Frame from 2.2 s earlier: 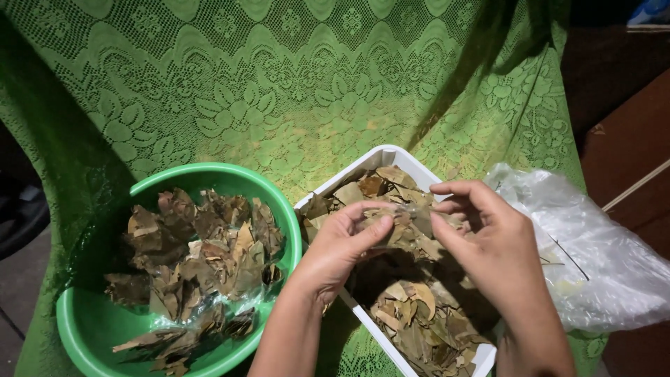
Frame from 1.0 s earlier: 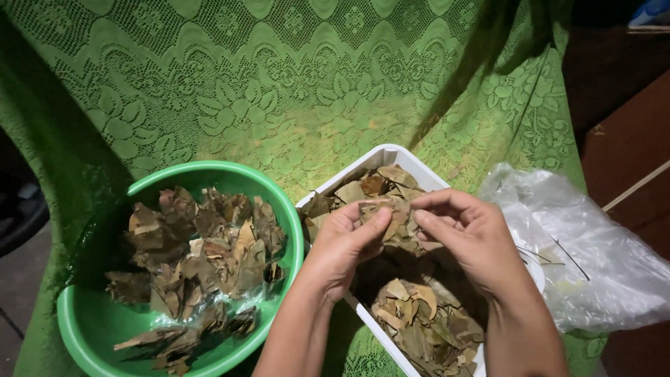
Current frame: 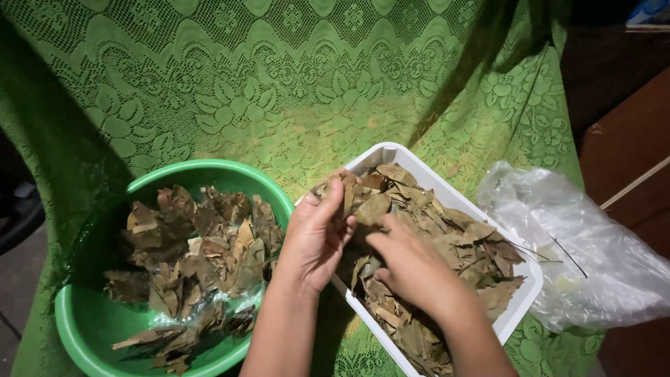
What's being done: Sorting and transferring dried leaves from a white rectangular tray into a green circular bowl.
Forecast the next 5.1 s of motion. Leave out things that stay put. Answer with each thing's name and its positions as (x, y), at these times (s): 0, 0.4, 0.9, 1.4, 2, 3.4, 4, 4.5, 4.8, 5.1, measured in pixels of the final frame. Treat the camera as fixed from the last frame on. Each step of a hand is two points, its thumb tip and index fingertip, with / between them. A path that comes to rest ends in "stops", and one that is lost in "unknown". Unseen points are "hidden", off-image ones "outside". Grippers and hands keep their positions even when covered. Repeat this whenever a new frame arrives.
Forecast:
small clear packet of dried leaves: (340, 195) (357, 196) (383, 206) (385, 208) (391, 216) (346, 196) (377, 208) (384, 216) (382, 210) (383, 209)
olive dried leaf piece: hidden hidden hidden hidden hidden hidden (424, 207) (415, 219) (411, 208) (420, 206)
left hand: (340, 182)/(348, 183) (359, 189)/(364, 183) (384, 210)/(385, 200) (384, 212)/(386, 202) (393, 218)/(399, 201) (349, 186)/(352, 198) (380, 205)/(380, 201) (387, 214)/(390, 199) (382, 208)/(382, 199) (382, 210)/(381, 199)
right hand: (379, 277)/(365, 255) (433, 219)/(426, 215) (443, 215)/(439, 207) (445, 222)/(445, 198) (422, 221)/(424, 199) (366, 290)/(374, 279) (442, 215)/(441, 204) (425, 219)/(421, 210) (423, 223)/(418, 202) (434, 214)/(438, 206)

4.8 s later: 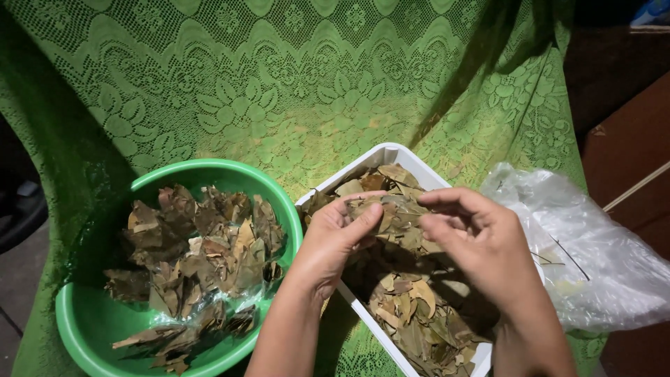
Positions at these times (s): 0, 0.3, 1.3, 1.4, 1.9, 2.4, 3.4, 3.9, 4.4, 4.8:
small clear packet of dried leaves: (383, 212) (384, 211) (382, 216) (377, 209) (348, 191) (363, 200) (376, 205) (379, 208) (387, 212) (394, 221)
tan dried leaf piece: hidden hidden hidden hidden hidden (441, 201) (428, 200) (441, 196) hidden hidden
left hand: (383, 210)/(383, 201) (383, 212)/(382, 201) (386, 213)/(389, 203) (378, 204)/(383, 198) (347, 182)/(348, 191) (366, 195)/(367, 190) (378, 204)/(378, 191) (380, 207)/(382, 197) (388, 211)/(391, 198) (400, 226)/(404, 216)
right hand: (425, 226)/(420, 204) (435, 216)/(440, 208) (412, 225)/(401, 217) (424, 222)/(408, 214) (390, 251)/(367, 228) (449, 211)/(451, 197) (436, 212)/(447, 202) (451, 204)/(466, 198) (418, 221)/(419, 215) (422, 223)/(436, 210)

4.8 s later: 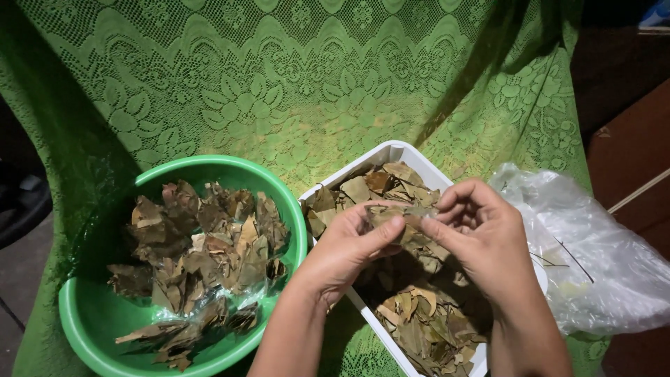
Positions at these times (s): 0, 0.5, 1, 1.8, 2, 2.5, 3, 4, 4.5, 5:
small clear plastic sachet: hidden hidden hidden hidden hidden hidden (509, 242) (429, 233) (448, 233) (420, 216)
empty clear plastic sachet: hidden hidden hidden hidden hidden hidden hidden (440, 276) (441, 335) (441, 335)
left hand: (405, 225)/(409, 215) (408, 212)/(410, 205) (404, 230)/(401, 189) (168, 218)/(130, 190) (238, 194)/(216, 164) (389, 235)/(386, 217) (408, 228)/(404, 211) (406, 243)/(411, 236) (429, 231)/(411, 208) (390, 215)/(395, 215)
right hand: (426, 223)/(440, 210) (427, 214)/(427, 209) (423, 234)/(413, 223) (537, 211)/(535, 194) (557, 226)/(555, 214) (541, 226)/(541, 226) (501, 200)/(494, 186) (445, 216)/(434, 207) (467, 217)/(468, 204) (455, 208)/(449, 201)

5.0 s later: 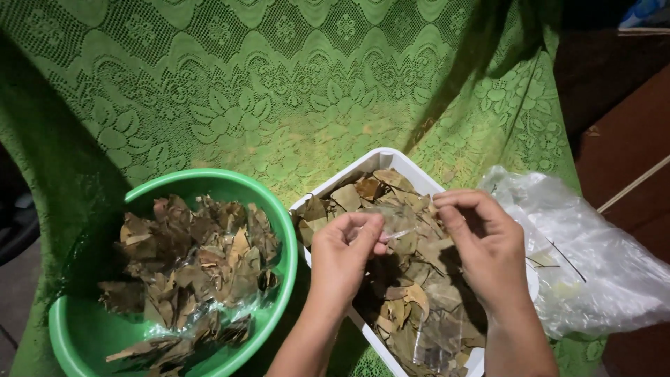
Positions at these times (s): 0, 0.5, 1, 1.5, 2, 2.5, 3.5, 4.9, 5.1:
small clear plastic sachet: (408, 222) (387, 223) (381, 228) (361, 220) (357, 225) (363, 229) (365, 229) (370, 228) (373, 230)
long pointed dried leaf: hidden hidden hidden hidden (425, 218) (430, 203) (404, 217) (411, 220) (404, 223)
left hand: (379, 222)/(384, 222) (385, 229)/(385, 218) (367, 246)/(364, 226) (345, 228)/(340, 218) (354, 231)/(350, 225) (389, 237)/(378, 213) (382, 240)/(377, 199) (386, 241)/(379, 215) (378, 248)/(383, 220)
right hand: (442, 213)/(436, 206) (402, 237)/(399, 238) (394, 243)/(369, 243) (382, 276)/(356, 234) (429, 230)/(427, 218) (427, 228)/(433, 203) (398, 229)/(405, 210) (433, 218)/(438, 207) (427, 223)/(433, 215)

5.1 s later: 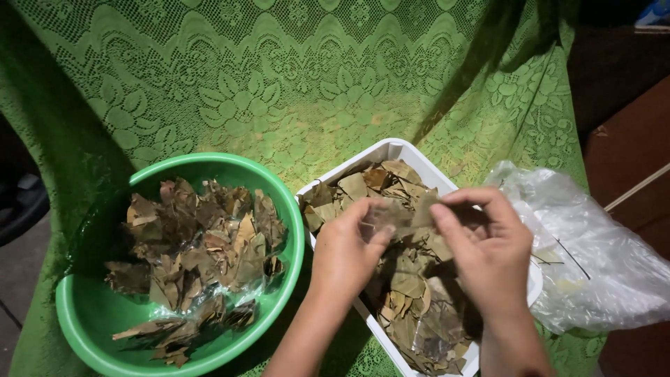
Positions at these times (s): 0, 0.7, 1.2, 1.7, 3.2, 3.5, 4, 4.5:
small clear plastic sachet: (381, 219) (385, 226) (377, 218) (379, 221) (390, 231) (392, 240) (386, 241) (399, 227)
long pointed dried leaf: (415, 213) (396, 227) (398, 215) hidden hidden hidden hidden hidden
left hand: (386, 237)/(391, 209) (388, 239)/(391, 213) (396, 234)/(394, 209) (388, 243)/(386, 206) (369, 254)/(383, 220) (372, 258)/(380, 229) (402, 267)/(397, 215) (397, 240)/(387, 200)
right hand: (438, 214)/(444, 206) (412, 238)/(411, 214) (432, 215)/(437, 186) (445, 211)/(452, 196) (421, 231)/(419, 227) (412, 241)/(403, 214) (410, 243)/(410, 230) (400, 237)/(413, 226)

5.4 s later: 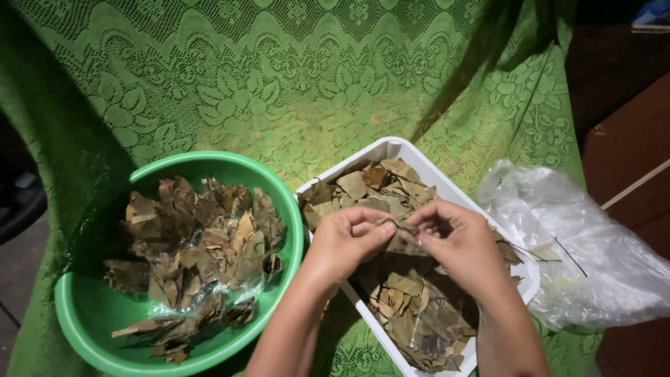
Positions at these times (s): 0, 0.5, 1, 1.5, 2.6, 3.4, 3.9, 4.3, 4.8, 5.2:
small clear plastic sachet: (404, 236) (399, 224) (399, 223) (394, 220) (366, 205) (378, 210) stops
broad olive dried leaf: hidden hidden hidden hidden (418, 260) (449, 201) (439, 192) (414, 205) (409, 209) (420, 206)
left hand: (394, 227)/(392, 217) (390, 218)/(386, 203) (394, 218)/(388, 202) (386, 217)/(379, 204) (365, 204)/(364, 191) (374, 209)/(376, 196) (374, 205)/(377, 195) (379, 205)/(381, 193) (376, 200)/(376, 190) (370, 203)/(369, 192)
right hand: (408, 242)/(404, 225) (413, 224)/(403, 208) (415, 221)/(425, 209) (421, 218)/(420, 209) (415, 256)/(405, 235) (471, 200)/(481, 188) (466, 193)/(484, 188) (436, 207)/(443, 193) (426, 206)/(434, 193) (442, 210)/(441, 204)

